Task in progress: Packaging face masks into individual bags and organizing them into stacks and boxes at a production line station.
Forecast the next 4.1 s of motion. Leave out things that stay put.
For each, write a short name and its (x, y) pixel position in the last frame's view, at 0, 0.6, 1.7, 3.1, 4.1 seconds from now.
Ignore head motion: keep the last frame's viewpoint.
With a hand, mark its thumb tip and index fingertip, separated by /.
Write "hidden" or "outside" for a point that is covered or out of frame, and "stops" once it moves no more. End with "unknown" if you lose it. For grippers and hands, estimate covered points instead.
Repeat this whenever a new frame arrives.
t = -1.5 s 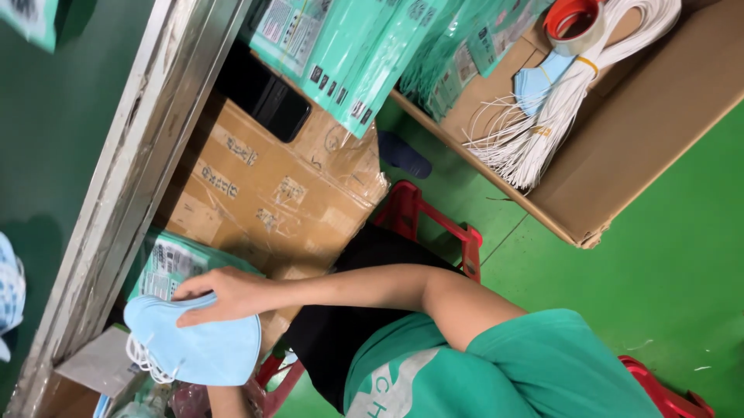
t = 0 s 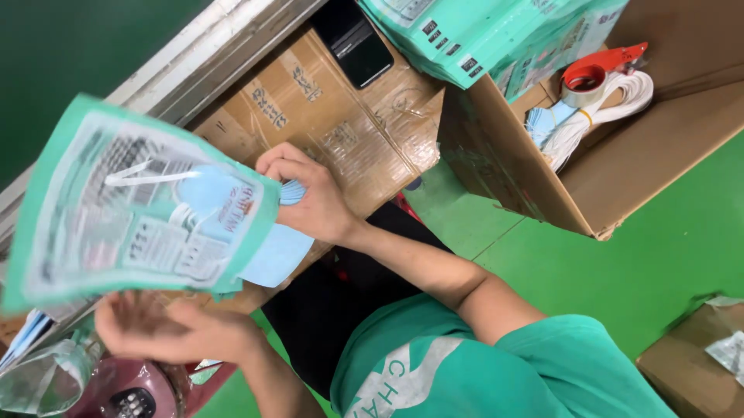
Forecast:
stack of light blue face masks: (246, 224) (211, 230) (278, 246) (389, 259) hidden
teal printed mask bag: (145, 203) (167, 247) (276, 239) (391, 246) outside
bundle of empty teal bags: (558, 44) (558, 44) (558, 44) (558, 44) (520, 69)
left hand: (187, 278)/(165, 275) (243, 252)/(215, 238) (224, 266)/(213, 254) (367, 243)/(354, 236) (212, 172)/(135, 138)
right hand: (255, 207)/(263, 188) (270, 239)/(259, 227) (333, 188)/(330, 159) (411, 228)/(410, 220) (572, 65)/(579, 26)

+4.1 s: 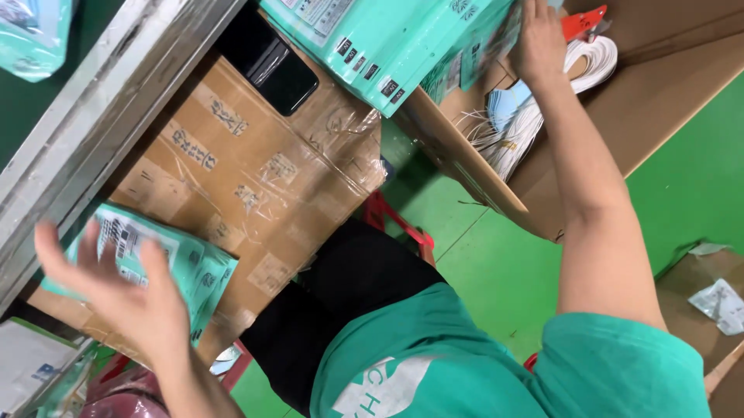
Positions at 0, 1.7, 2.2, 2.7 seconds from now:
left hand: (151, 248)/(52, 240) (202, 270)/(154, 245) (212, 268)/(168, 241) (215, 267)/(172, 239)

